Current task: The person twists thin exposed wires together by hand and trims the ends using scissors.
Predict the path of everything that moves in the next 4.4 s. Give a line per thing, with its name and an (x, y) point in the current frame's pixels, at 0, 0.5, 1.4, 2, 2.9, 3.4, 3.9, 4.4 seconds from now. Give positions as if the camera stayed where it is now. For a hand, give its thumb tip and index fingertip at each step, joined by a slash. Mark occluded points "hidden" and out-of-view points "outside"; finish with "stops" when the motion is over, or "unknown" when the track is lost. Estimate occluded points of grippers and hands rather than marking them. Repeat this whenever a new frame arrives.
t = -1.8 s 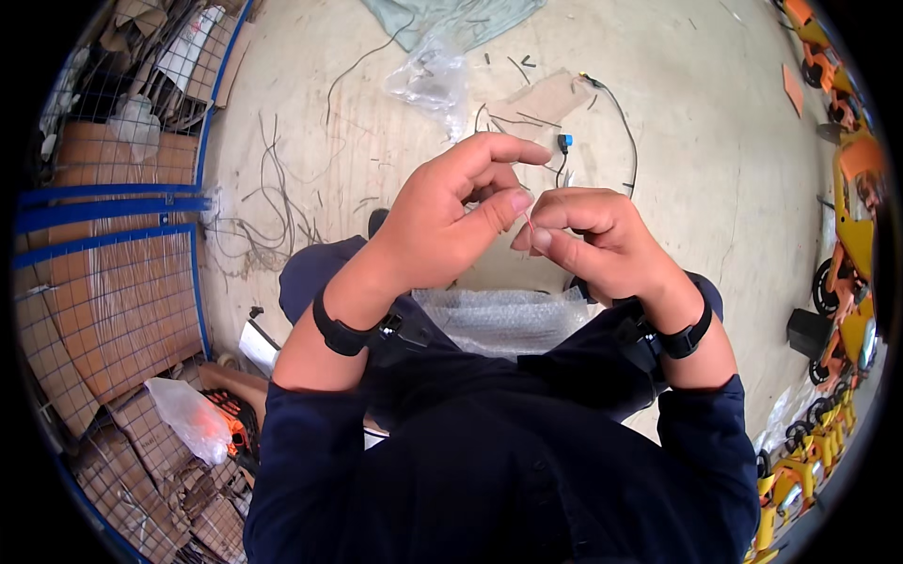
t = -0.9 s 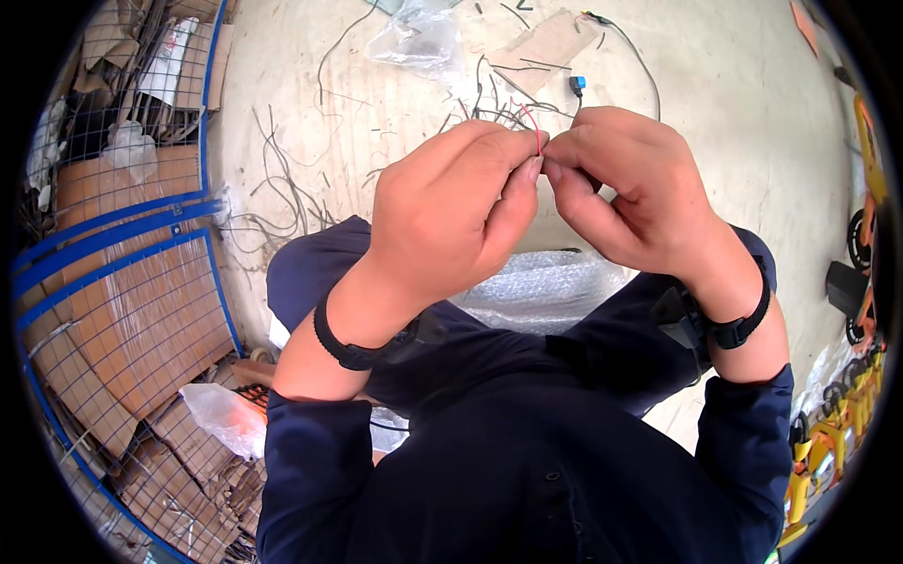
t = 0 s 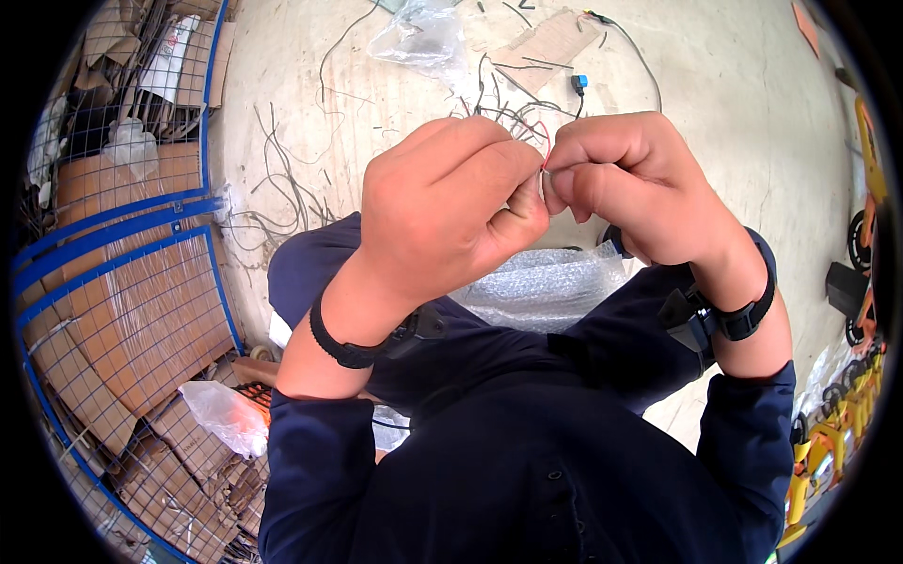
thin red wire: (546, 155) (547, 155) (546, 163) (558, 146) (543, 182) (542, 190) (544, 136) (535, 142)
left hand: (510, 169)/(523, 158) (522, 184)/(533, 158) (506, 172)/(517, 156) (526, 158)/(527, 113) (521, 182)/(514, 182) (526, 184)/(517, 187) (522, 156)/(532, 128) (502, 166)/(517, 150)
right hand: (575, 181)/(554, 193) (575, 179)/(569, 204) (574, 199)/(561, 215) (582, 181)/(572, 212) (569, 194)/(562, 199) (570, 200)/(562, 194) (573, 162)/(557, 153) (563, 174)/(552, 160)

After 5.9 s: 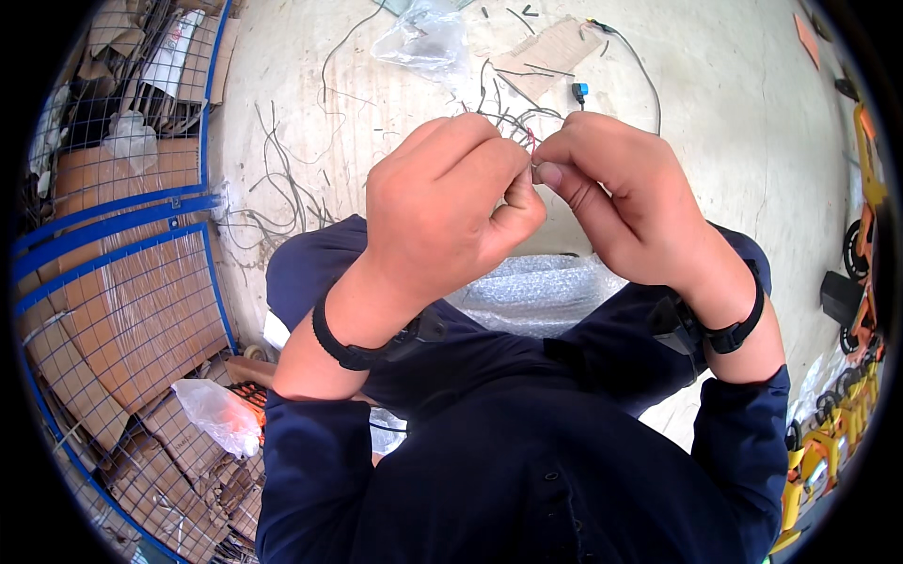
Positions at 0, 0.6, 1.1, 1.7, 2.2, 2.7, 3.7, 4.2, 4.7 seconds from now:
thin red wire: (532, 151) (538, 152) (542, 163) (560, 213) (557, 209) (564, 156) (559, 173) (514, 55) (466, 65)
left hand: (502, 170)/(514, 160) (515, 164)/(517, 155) (527, 173)/(519, 176) (532, 195)/(535, 222) (506, 177)/(508, 223) (534, 179)/(546, 138) (519, 171)/(518, 167) (385, 98)/(385, 107) (334, 109)/(329, 107)
right hand: (564, 174)/(552, 167) (558, 168)/(544, 177) (555, 187)/(562, 194) (599, 208)/(604, 243) (634, 189)/(631, 239) (632, 138)/(618, 209) (591, 150)/(582, 189) (834, 92)/(829, 93) unknown

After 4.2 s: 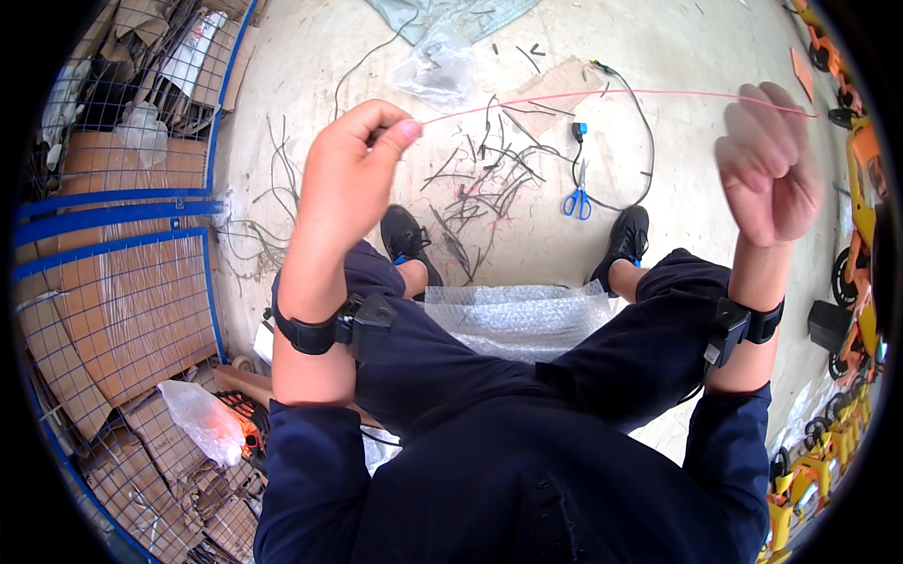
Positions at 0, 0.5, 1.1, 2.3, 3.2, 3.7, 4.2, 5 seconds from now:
thin red wire: (529, 100) (483, 104) (555, 195) (560, 229) (542, 202) (572, 182) (565, 191) (556, 180)
left hand: (413, 128)/(412, 137) (361, 132)/(355, 129) (576, 212)/(536, 200) (544, 196)/(541, 255) (481, 150)/(533, 195) (555, 202)/(560, 191) (538, 191)/(541, 188) (556, 210)/(532, 197)
right hand: (804, 131)/(799, 132) (834, 140)/(830, 141) (570, 200)/(564, 203) (583, 233)/(594, 260) (609, 203)/(609, 244) (617, 193)/(600, 232) (579, 199)/(563, 210) (569, 199)/(555, 197)

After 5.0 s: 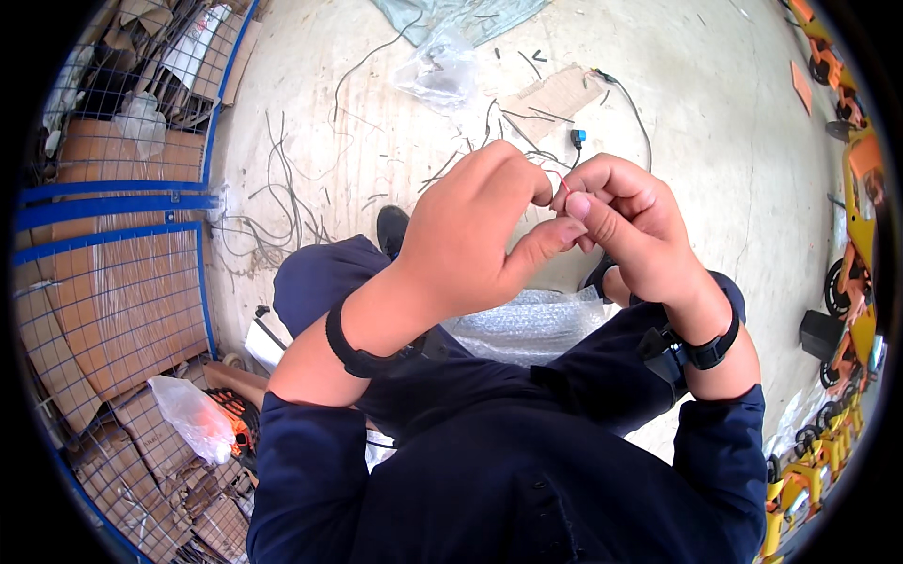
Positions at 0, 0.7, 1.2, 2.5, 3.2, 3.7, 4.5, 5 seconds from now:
thin red wire: (563, 185) (568, 249) (564, 236) (576, 201) (559, 198) (551, 208) (557, 224) (585, 195)
left hand: (562, 214)/(538, 201) (557, 231)/(538, 282) (524, 189)/(499, 280) (551, 225)/(545, 211) (539, 166)/(520, 159) (559, 221)/(531, 234) (519, 203)/(532, 246) (556, 202)/(554, 158)
right hand: (575, 204)/(560, 202) (583, 256)/(568, 267) (623, 243)/(594, 270) (615, 193)/(597, 216) (578, 213)/(568, 229) (559, 226)/(555, 245) (614, 219)/(589, 241) (622, 197)/(594, 213)

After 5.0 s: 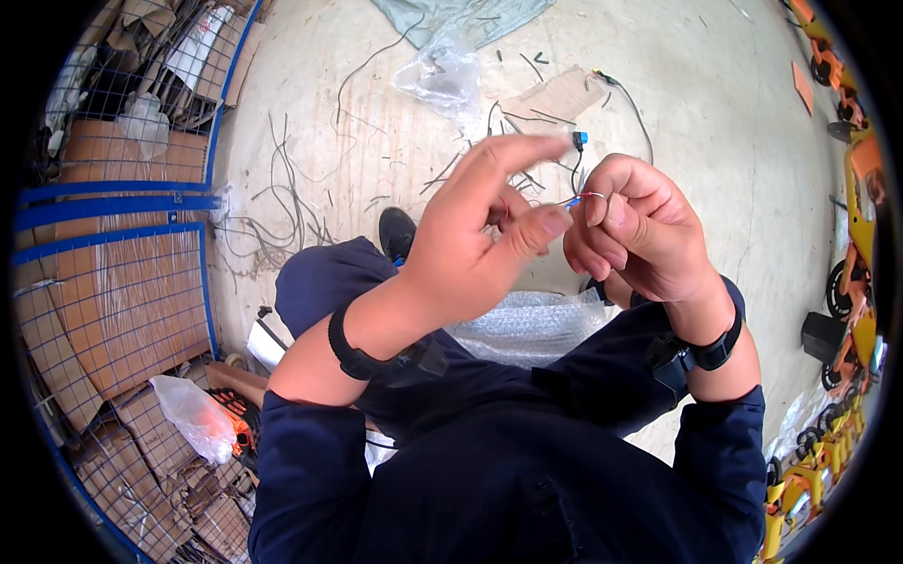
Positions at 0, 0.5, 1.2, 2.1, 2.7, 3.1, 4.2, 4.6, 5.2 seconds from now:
thin red wire: (583, 197) (570, 205) (558, 213) (547, 203) (549, 205) (543, 213) (545, 205) (550, 195) (560, 214)
left hand: (554, 204)/(553, 161) (543, 217)/(547, 195) (535, 211)/(543, 195) (529, 208)/(543, 190) (541, 204)/(540, 198) (532, 204)/(536, 204) (532, 207)/(533, 202) (529, 195)/(538, 190) (530, 213)/(549, 195)
right hand: (619, 199)/(592, 216) (592, 212)/(575, 220) (577, 225)/(564, 220) (562, 220)/(558, 205) (563, 220)/(561, 203) (563, 225)/(557, 211) (567, 212)/(559, 201) (569, 208)/(563, 196) (585, 214)/(566, 231)

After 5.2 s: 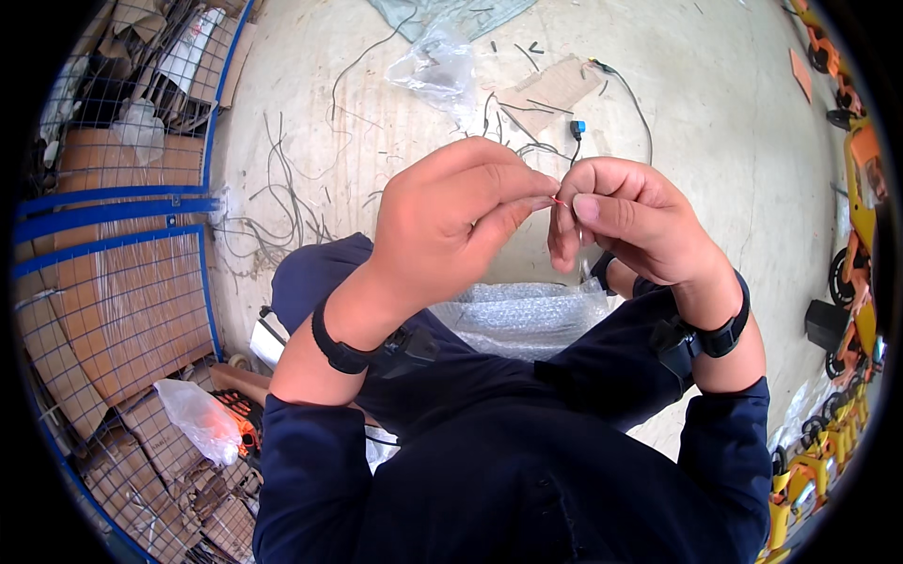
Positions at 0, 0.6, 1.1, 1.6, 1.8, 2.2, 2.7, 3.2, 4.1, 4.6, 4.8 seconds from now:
thin red wire: (557, 202) (560, 227) (553, 208) (549, 207) (551, 212) (545, 220) (538, 214) (545, 162) (529, 179) (545, 203) (543, 210)
left hand: (526, 202)/(544, 183) (508, 216)/(555, 199) (501, 203)/(545, 186) (491, 197)/(537, 181) (492, 200)/(543, 186) (491, 209)/(538, 189) (493, 200)/(529, 185) (515, 189)/(522, 166) (502, 200)/(514, 191) (531, 206)/(524, 199) (529, 201)/(522, 199)
right hand: (583, 201)/(564, 219) (579, 229)/(569, 243) (572, 214)/(562, 224) (571, 215)/(553, 236) (569, 225)/(555, 241) (558, 230)/(542, 248) (549, 236)/(524, 241) (565, 197)/(548, 199) (553, 210)/(541, 210) (561, 215)/(545, 233) (553, 220)/(542, 220)

